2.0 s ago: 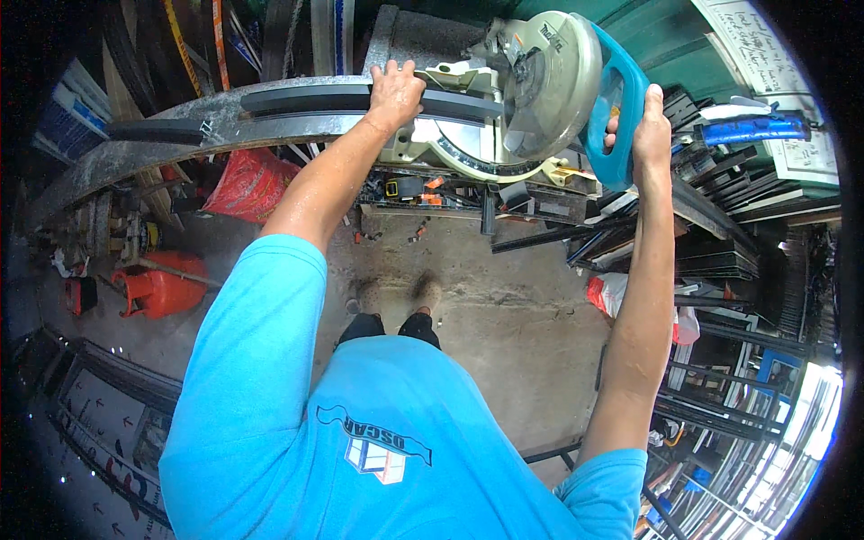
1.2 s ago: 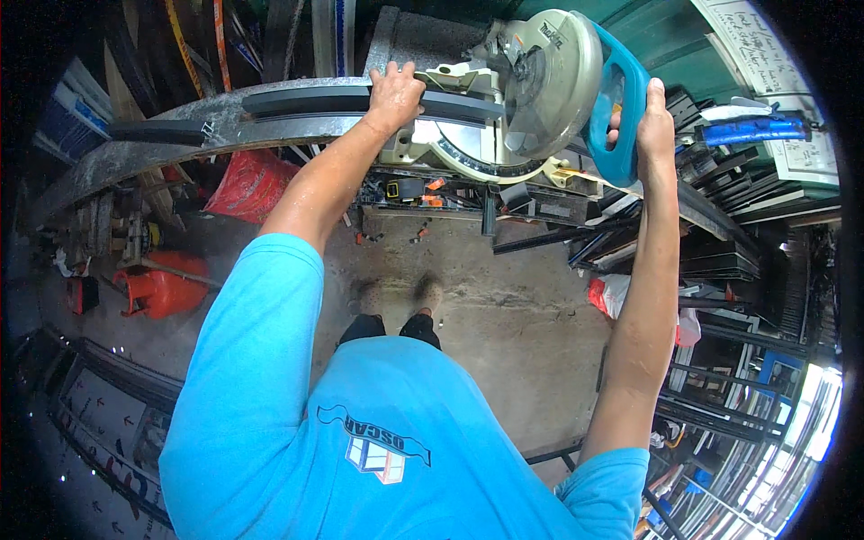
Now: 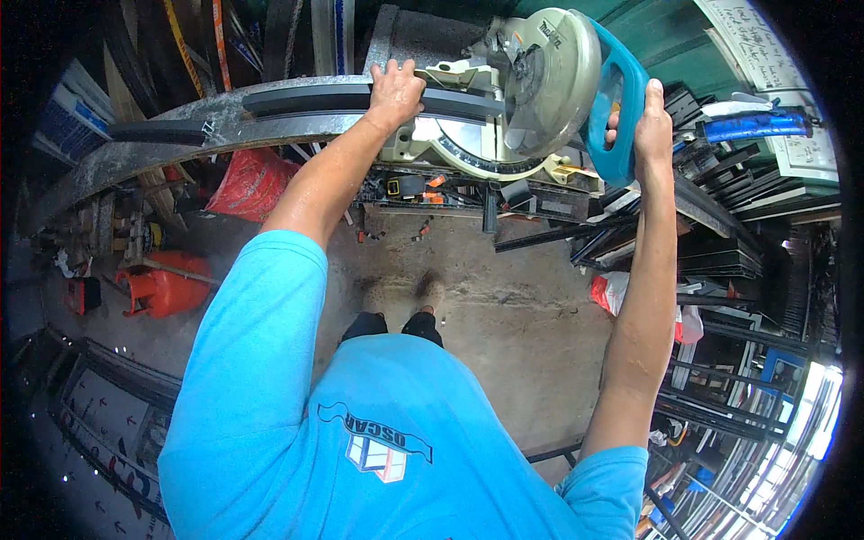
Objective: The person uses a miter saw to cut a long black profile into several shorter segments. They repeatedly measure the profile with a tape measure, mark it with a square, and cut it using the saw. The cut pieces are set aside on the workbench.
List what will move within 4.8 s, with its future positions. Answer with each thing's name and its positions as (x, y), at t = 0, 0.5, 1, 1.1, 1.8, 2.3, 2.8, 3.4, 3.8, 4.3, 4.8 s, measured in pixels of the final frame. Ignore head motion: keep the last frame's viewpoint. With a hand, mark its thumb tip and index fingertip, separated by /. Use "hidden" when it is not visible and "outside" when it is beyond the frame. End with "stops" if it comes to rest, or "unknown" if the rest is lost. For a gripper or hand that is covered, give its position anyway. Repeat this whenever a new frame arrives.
miter saw with teal handle: (548, 88) (548, 88) (546, 90) (547, 90) (546, 91) (544, 91) (544, 89) (557, 89) (582, 64) (585, 49) (585, 49)
black aluminium profile: (373, 97) (374, 98) (373, 97) (374, 97) (373, 98) (369, 97) (349, 89) (352, 104) (368, 109) (371, 138) (388, 139)
left hand: (416, 107)/(418, 89) (416, 107)/(418, 88) (417, 106)/(418, 89) (417, 107)/(419, 89) (416, 106)/(418, 88) (413, 107)/(414, 92) (378, 101)/(382, 78) (381, 113)/(390, 89) (391, 120)/(405, 89) (392, 155)/(413, 120) (402, 146)/(411, 118)
right hand: (656, 82)/(616, 105) (654, 84)/(615, 109) (653, 91)/(611, 112) (651, 90)/(613, 113) (647, 91)/(611, 113) (649, 87)/(610, 106) (646, 76)/(607, 97) (607, 88)/(612, 78) (617, 76)/(614, 64) (539, 170)/(538, 164) (561, 179)/(558, 192)

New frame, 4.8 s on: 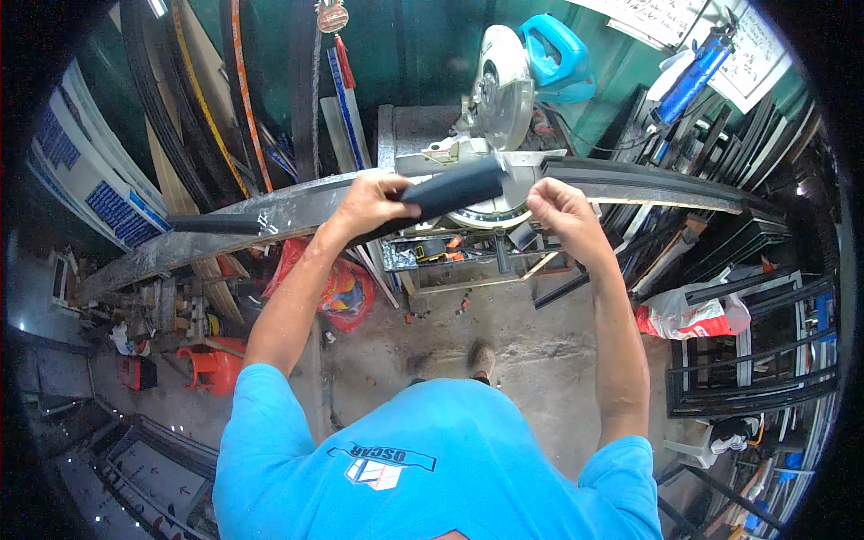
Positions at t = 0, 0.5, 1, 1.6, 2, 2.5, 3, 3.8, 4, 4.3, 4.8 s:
miter saw with teal handle: (504, 99) (504, 99) (512, 93) (515, 100) (515, 116) (513, 133) stops
black aluminium profile: (402, 208) (373, 189) (392, 194) (390, 185) stops
left hand: (414, 211)/(416, 189) (330, 177)/(327, 181) (365, 185)/(364, 202) (423, 188)/(424, 172) stops
right hand: (528, 198)/(531, 210) (591, 105)/(585, 108) (544, 12)/(567, 19) (553, 2)/(551, 33) (570, 36)/(567, 68) (583, 79)/(568, 112) (582, 85)/(567, 119) stops

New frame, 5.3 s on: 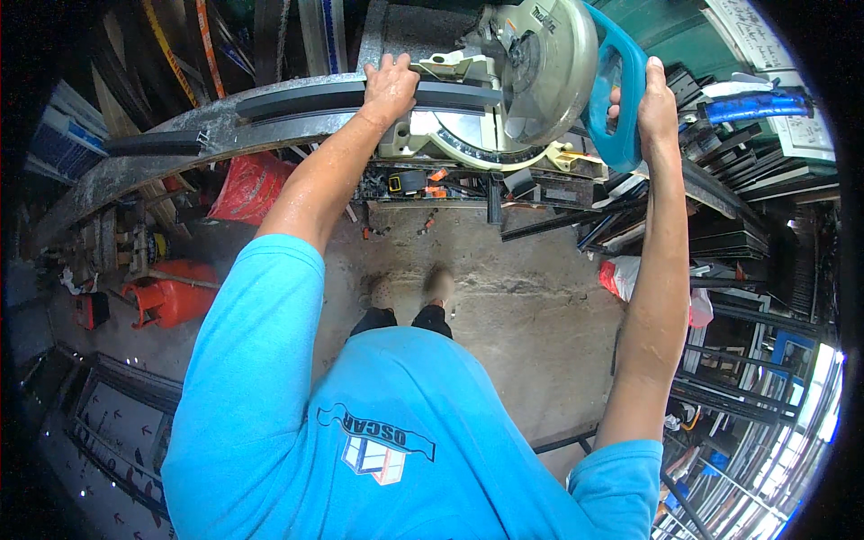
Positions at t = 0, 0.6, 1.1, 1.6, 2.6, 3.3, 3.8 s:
miter saw with teal handle: (545, 76) (545, 75) (545, 77) (544, 79) (542, 83) (542, 79) (567, 58)
black aluminium profile: (367, 94) (367, 95) (367, 95) (367, 94) (365, 95) (349, 94) (369, 115)
left hand: (408, 101)/(412, 83) (408, 101)/(413, 82) (407, 100)/(411, 83) (408, 100)/(411, 82) (407, 101)/(411, 83) (380, 96)/(378, 75) (370, 129)/(376, 99)
right hand: (652, 59)/(620, 80) (657, 59)/(617, 84) (653, 62)/(620, 84) (652, 72)/(613, 92) (649, 71)/(612, 89) (649, 56)/(609, 73) (571, 124)/(573, 123)

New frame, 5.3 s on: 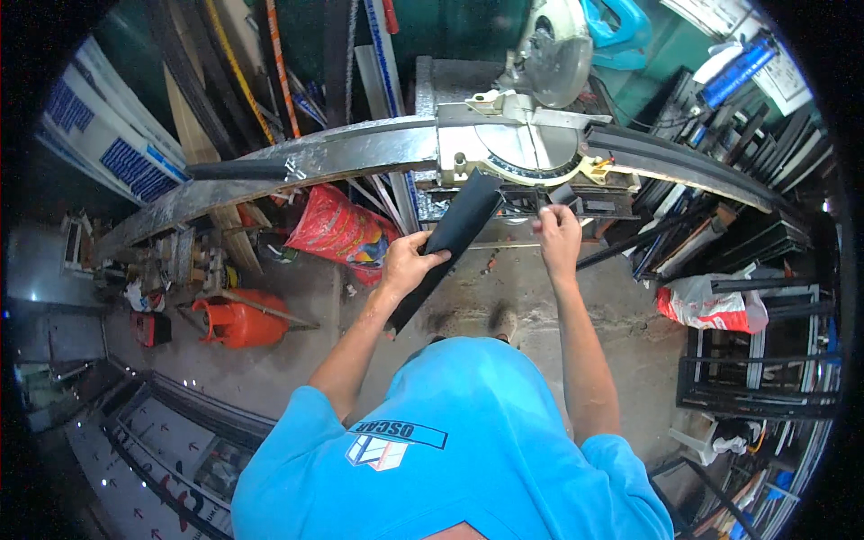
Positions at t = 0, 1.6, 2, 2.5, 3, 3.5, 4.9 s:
black aluminium profile: (439, 250) (433, 242) (401, 237) (391, 234) (441, 220) (383, 217) (334, 259)
yellow and black tape measure: (462, 199) (462, 199) (462, 206) (462, 215) (480, 203) (508, 252) (518, 257)
left hand: (447, 255)/(443, 235) (399, 216)/(415, 210) (423, 234)/(400, 221) (363, 217)/(379, 208) (447, 218)/(448, 197) (362, 191)/(373, 183) (243, 254)/(268, 232)
right hand: (544, 207)/(540, 216) (501, 292)/(503, 268) (471, 206)/(461, 190) (461, 210)/(445, 200) (468, 223)/(462, 174) (491, 256)/(494, 235) (510, 276)/(502, 248)

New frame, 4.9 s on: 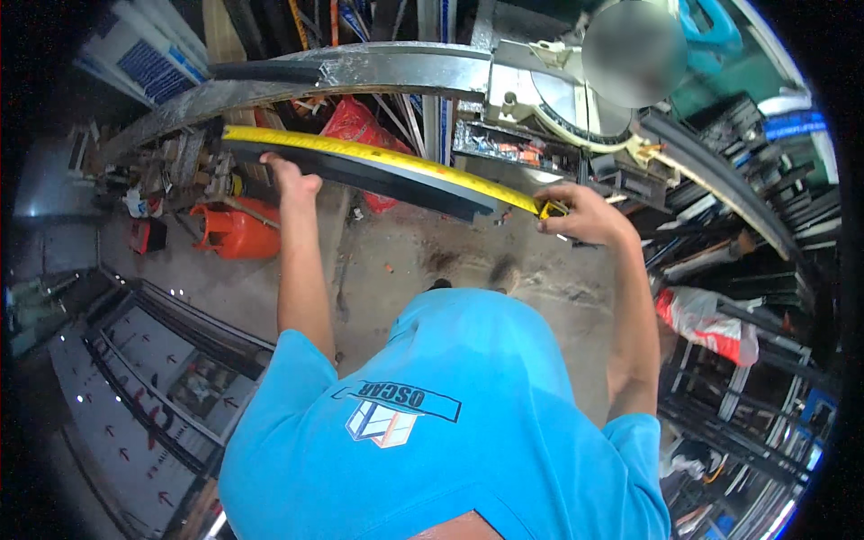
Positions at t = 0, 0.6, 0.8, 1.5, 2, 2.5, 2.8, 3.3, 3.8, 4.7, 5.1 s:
black aluminium profile: (354, 173) (354, 185) (354, 184) (331, 178) (356, 183) (407, 181) (462, 161) (576, 204) (708, 222) (719, 179) (722, 178)
yellow and black tape measure: (553, 212) (532, 207) (531, 206) (526, 213) (509, 163) (515, 145) stops
left hand: (258, 153)/(289, 135) (256, 162)/(288, 144) (256, 164)/(289, 144) (259, 153)/(289, 143) (285, 154)/(314, 144) (313, 143)/(352, 133) (365, 122)/(403, 125) (397, 86)/(414, 94) (465, 192)/(452, 197) (373, 196)/(366, 201) (394, 155)/(385, 157)
right hand: (543, 227)/(539, 198) (525, 223)/(526, 194) (524, 223)/(524, 193) (521, 231)/(515, 184) (505, 171)/(513, 147) (481, 168)/(492, 141) (509, 231)/(513, 210) (588, 290)/(597, 273) (659, 243)/(665, 237) (684, 149)/(691, 180) (699, 167)/(693, 172)

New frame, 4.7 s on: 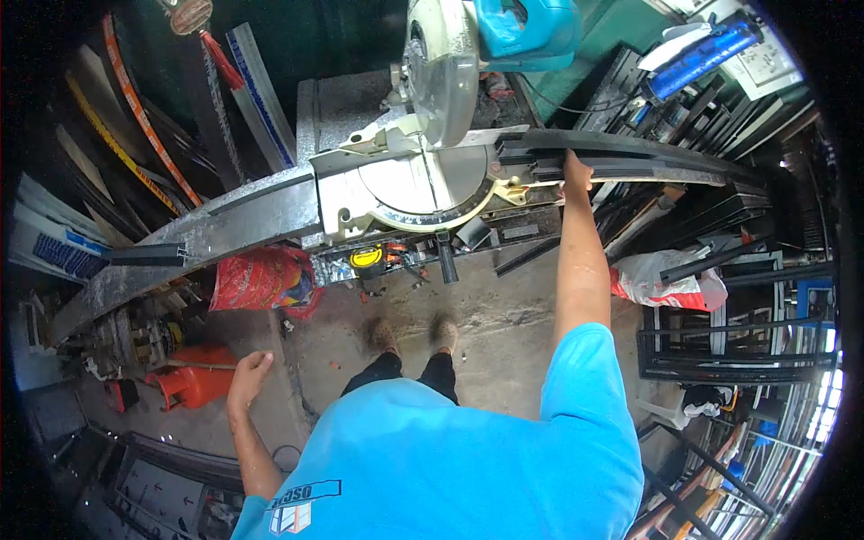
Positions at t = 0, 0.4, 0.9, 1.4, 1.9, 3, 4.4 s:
black aluminium profile: (146, 255) (146, 255) (143, 258) (176, 216) (258, 262) (257, 257) (313, 185)
left hand: (271, 355)/(271, 355) (268, 319)/(266, 313) (181, 260)/(170, 241) (183, 182)/(197, 169) (290, 181)/(300, 188) (378, 205)/(366, 200) (370, 180)/(359, 160)
right hand: (564, 146)/(585, 171) (588, 157)/(585, 161) (530, 296)/(532, 300) (421, 311)/(424, 294) (345, 327)/(342, 302) (471, 346)/(472, 329) outside

